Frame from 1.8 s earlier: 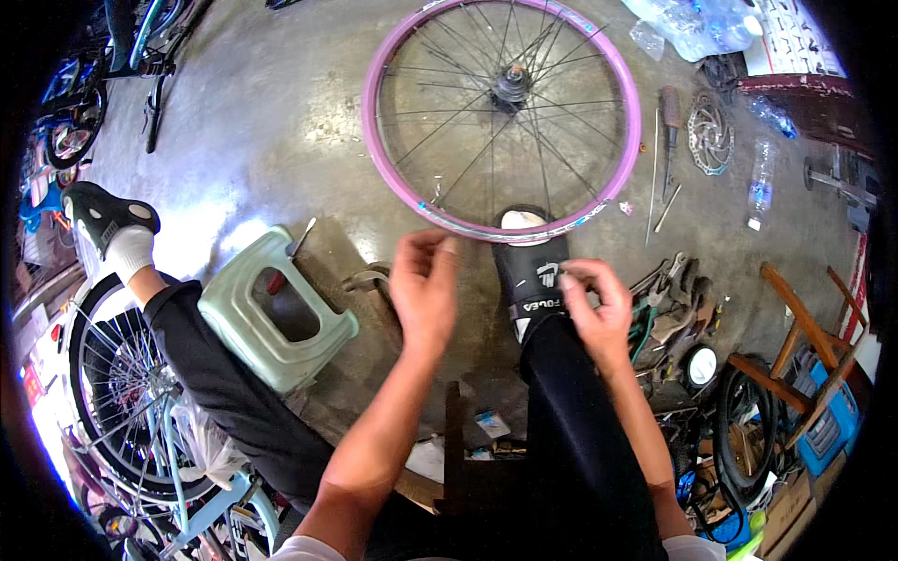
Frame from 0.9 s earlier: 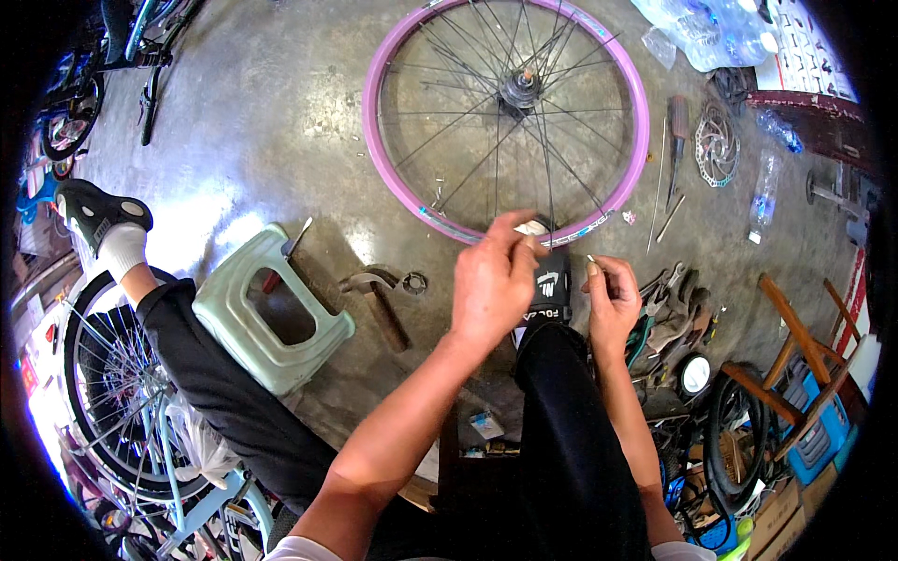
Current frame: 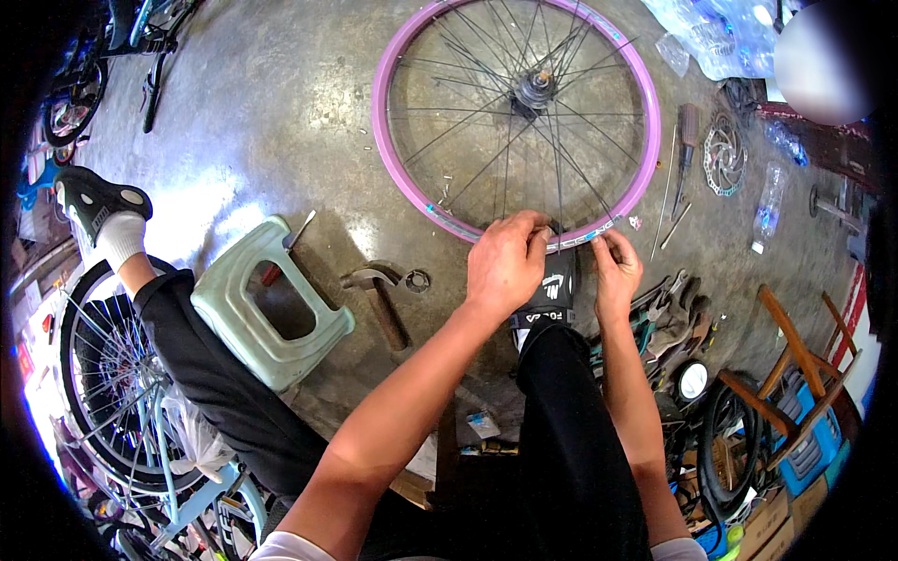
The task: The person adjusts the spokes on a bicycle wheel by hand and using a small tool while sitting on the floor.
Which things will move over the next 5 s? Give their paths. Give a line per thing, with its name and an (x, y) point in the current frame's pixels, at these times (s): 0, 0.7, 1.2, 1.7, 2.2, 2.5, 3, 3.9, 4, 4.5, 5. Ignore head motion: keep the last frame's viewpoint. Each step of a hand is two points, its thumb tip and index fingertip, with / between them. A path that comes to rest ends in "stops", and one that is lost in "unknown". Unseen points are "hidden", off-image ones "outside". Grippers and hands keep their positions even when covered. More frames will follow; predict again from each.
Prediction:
left hand: (542, 231)/(539, 221) (546, 235)/(542, 224) (545, 234)/(544, 226) (519, 207)/(526, 194) (576, 216)/(571, 210) (568, 213)/(561, 212) (569, 211)/(564, 211) (572, 210)/(565, 210) (571, 211)/(565, 211) (570, 211)/(566, 212) (575, 213)/(576, 215)
right hand: (594, 239)/(598, 232) (591, 237)/(596, 227) (590, 236)/(595, 228) (590, 234)/(594, 227) (587, 232)/(588, 226) (583, 232)/(586, 225) stops

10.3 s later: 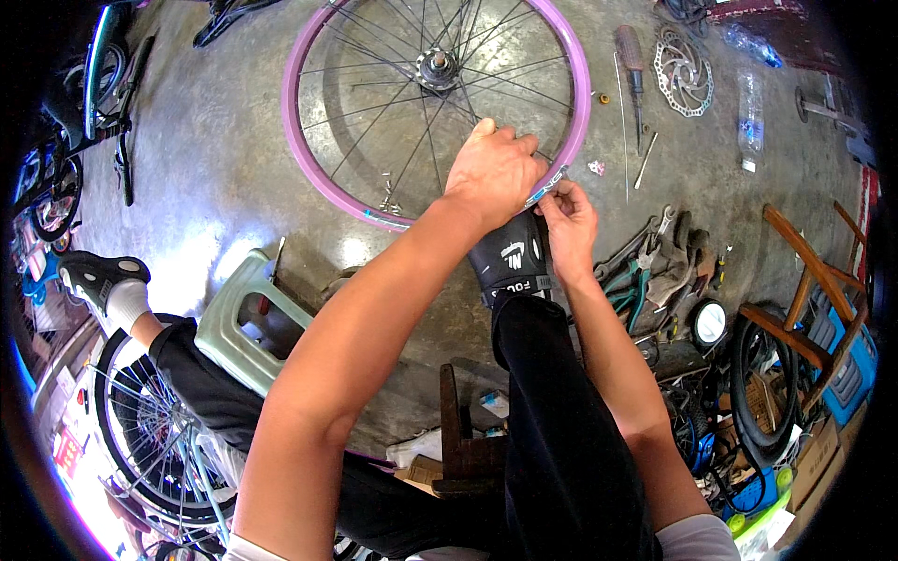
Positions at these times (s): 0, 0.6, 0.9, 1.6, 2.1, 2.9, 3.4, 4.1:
left hand: (520, 183)/(525, 178) (531, 176)/(532, 170) (531, 175)/(532, 169) (532, 178)/(534, 171) (532, 178)/(535, 170) (527, 177)/(533, 167) (522, 172)/(530, 163) (381, 265)/(370, 248)
right hand: (541, 192)/(542, 187) (541, 195)/(546, 193) (538, 193)/(542, 191) (539, 192)/(542, 190) (538, 194)/(543, 194) (538, 191)/(544, 192) (538, 192)/(542, 189) (567, 201)/(570, 186)

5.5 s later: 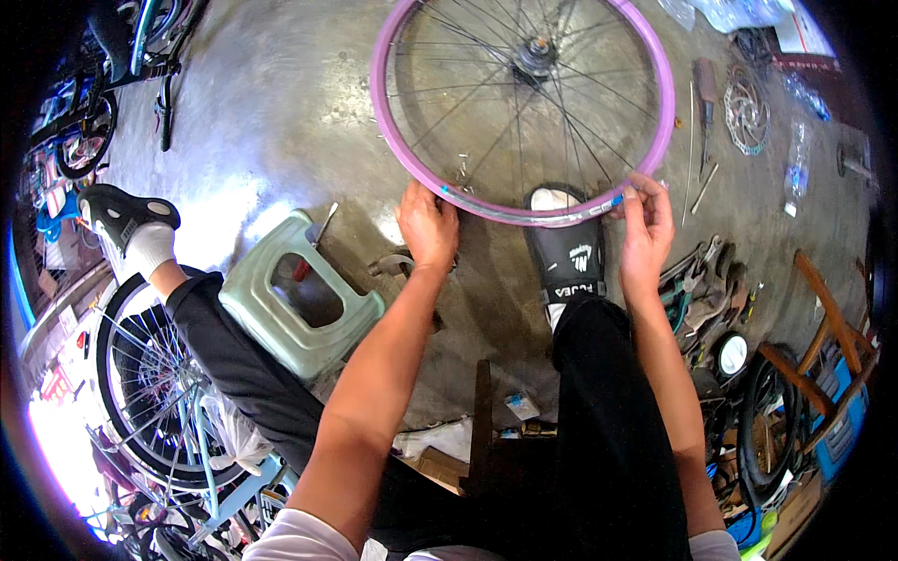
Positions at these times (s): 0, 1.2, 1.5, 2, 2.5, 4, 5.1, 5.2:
small metal spoke nipple: hidden (587, 225) (605, 214) hidden hidden hidden hidden hidden
left hand: (447, 194)/(441, 188) (582, 222)/(584, 227) (565, 184)/(543, 179) (553, 180)/(538, 176) (606, 163)/(590, 176) (617, 160)/(597, 171) stops
right hand: (629, 190)/(629, 177) (592, 237)/(597, 227) (608, 220)/(606, 211) (609, 198)/(602, 193) (661, 156)/(653, 154) (624, 197)/(624, 190) stops

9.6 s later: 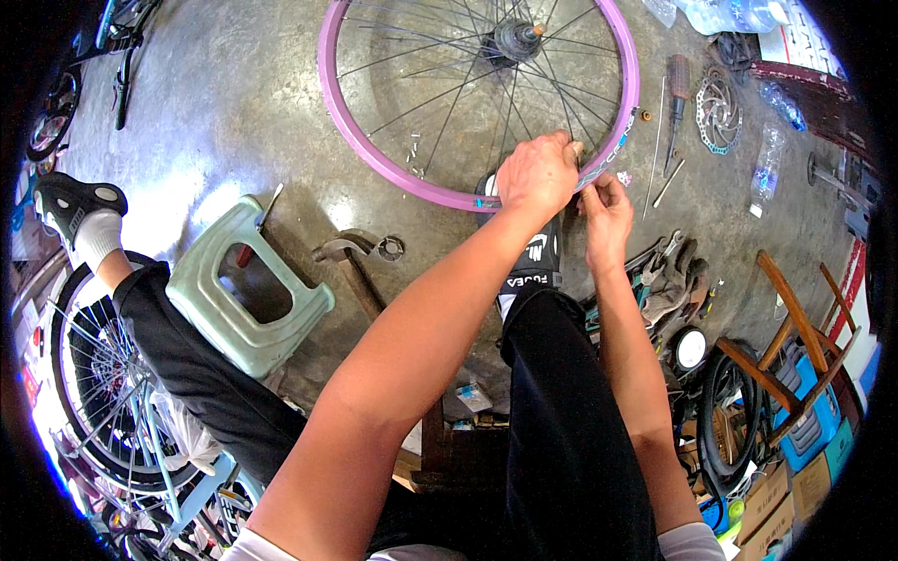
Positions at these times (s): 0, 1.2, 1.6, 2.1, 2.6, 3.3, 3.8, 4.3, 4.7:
left hand: (576, 146)/(563, 158) (576, 146)/(563, 156) (575, 147)/(562, 158) (576, 147)/(562, 159) (574, 146)/(562, 158) (573, 146)/(561, 158) (574, 144)/(564, 153) (561, 172)/(564, 161) (578, 172)/(573, 155)

